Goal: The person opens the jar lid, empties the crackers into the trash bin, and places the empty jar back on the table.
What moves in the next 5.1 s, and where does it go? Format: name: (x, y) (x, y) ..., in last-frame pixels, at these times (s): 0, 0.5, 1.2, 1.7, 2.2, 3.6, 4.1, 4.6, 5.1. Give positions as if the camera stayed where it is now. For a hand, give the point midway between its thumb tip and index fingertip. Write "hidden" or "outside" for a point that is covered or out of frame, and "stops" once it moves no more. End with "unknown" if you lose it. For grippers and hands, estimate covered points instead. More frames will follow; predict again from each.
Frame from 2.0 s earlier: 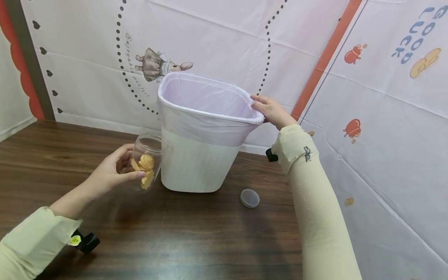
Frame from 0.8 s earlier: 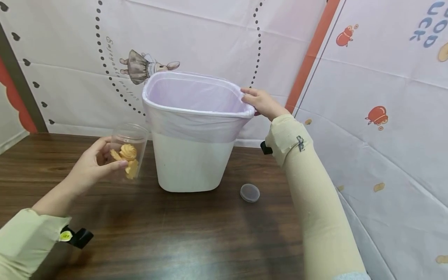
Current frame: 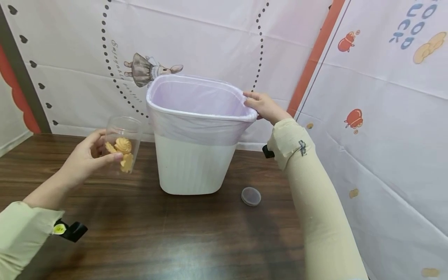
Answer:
clear plastic jar: (122, 145) (120, 138) (119, 125) (119, 115) (123, 105) (118, 88) (120, 83) (123, 83) (125, 81)
bunch of golden crackers: (122, 153) (120, 145) (117, 133) (119, 122) (120, 112) (112, 95) (115, 88) (115, 87) (121, 87)
left hand: (116, 144) (114, 135) (113, 121) (117, 110) (118, 100) (118, 81) (120, 77) (123, 77) (127, 75)

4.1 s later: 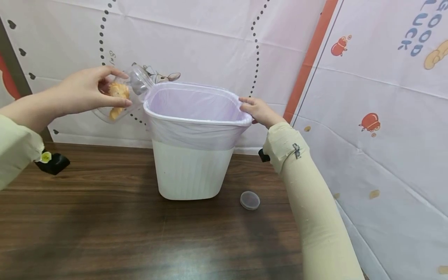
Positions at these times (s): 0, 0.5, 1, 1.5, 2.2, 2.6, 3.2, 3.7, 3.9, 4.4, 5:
clear plastic jar: (124, 94) (126, 94) (128, 92) (127, 89) (129, 88) (131, 91) (144, 101) (151, 98) (154, 100) (159, 102) (151, 101)
bunch of golden crackers: (118, 99) (119, 98) (125, 98) (124, 97) (125, 96) (126, 100) (142, 104) (156, 102) (160, 104) hidden hidden
left hand: (124, 88) (126, 89) (130, 86) (131, 87) (133, 88) (136, 92) (143, 98) (150, 97) (151, 96) (156, 99) (148, 99)
right hand: (236, 102) (239, 103) (238, 103) (236, 104) (237, 103) (241, 107) (246, 111) stops

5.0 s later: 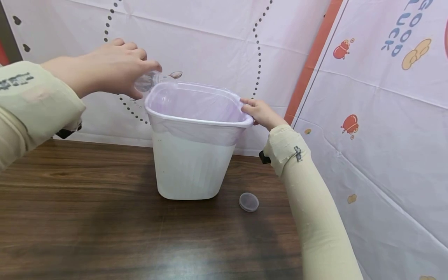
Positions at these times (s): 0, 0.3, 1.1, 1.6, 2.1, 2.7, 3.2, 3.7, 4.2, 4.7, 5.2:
clear plastic jar: (149, 86) (147, 83) (142, 82) (140, 81) (138, 78) (137, 81) (138, 85) (139, 88) (137, 90) (134, 99) (132, 105)
left hand: (146, 83) (143, 82) (140, 83) (138, 81) (135, 78) (135, 81) (134, 82) (133, 85) (131, 86) (128, 94) (126, 99)

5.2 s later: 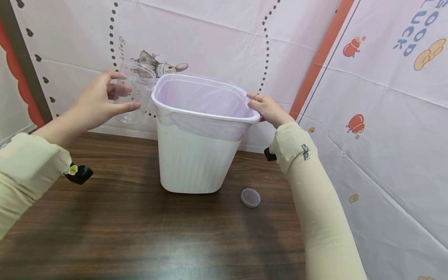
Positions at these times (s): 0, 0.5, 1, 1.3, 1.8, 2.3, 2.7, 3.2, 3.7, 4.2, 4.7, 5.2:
clear plastic jar: (134, 93) (132, 99) (130, 108) (131, 112) (131, 120) (134, 131) (139, 139) (140, 145) (142, 154) (143, 160) (148, 167) (154, 177)
left hand: (128, 87) (127, 95) (126, 107) (126, 111) (127, 121) (131, 131) (136, 139) (136, 146) (138, 155) (140, 160) (144, 167) (150, 177)

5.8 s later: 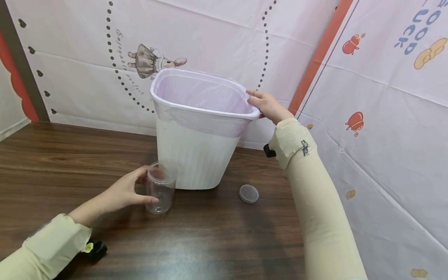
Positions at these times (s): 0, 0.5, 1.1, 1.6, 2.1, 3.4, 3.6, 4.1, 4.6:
clear plastic jar: (160, 188) (164, 194) (167, 201) stops
left hand: (155, 185) (159, 191) (162, 198) (162, 199) (161, 200) (146, 206) (146, 207) stops

